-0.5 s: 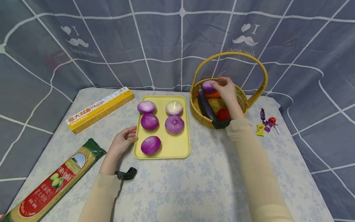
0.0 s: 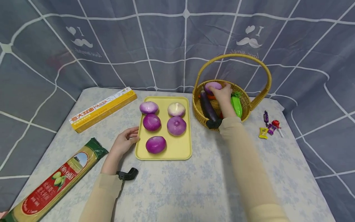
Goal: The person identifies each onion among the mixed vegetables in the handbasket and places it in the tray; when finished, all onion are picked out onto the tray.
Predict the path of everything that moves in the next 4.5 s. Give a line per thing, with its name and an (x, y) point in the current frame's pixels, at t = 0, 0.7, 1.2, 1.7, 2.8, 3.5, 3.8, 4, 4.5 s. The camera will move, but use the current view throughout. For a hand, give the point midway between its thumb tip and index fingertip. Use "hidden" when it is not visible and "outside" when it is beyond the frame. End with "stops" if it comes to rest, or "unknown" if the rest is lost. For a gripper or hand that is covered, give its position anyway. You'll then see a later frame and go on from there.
pale purple onion: (212, 87) (213, 87) (213, 88) (218, 88) (197, 120) (181, 142) (180, 144) (180, 144) (176, 144)
right hand: (216, 84) (213, 86) (213, 89) (218, 88) (198, 121) (180, 142) (179, 144) stops

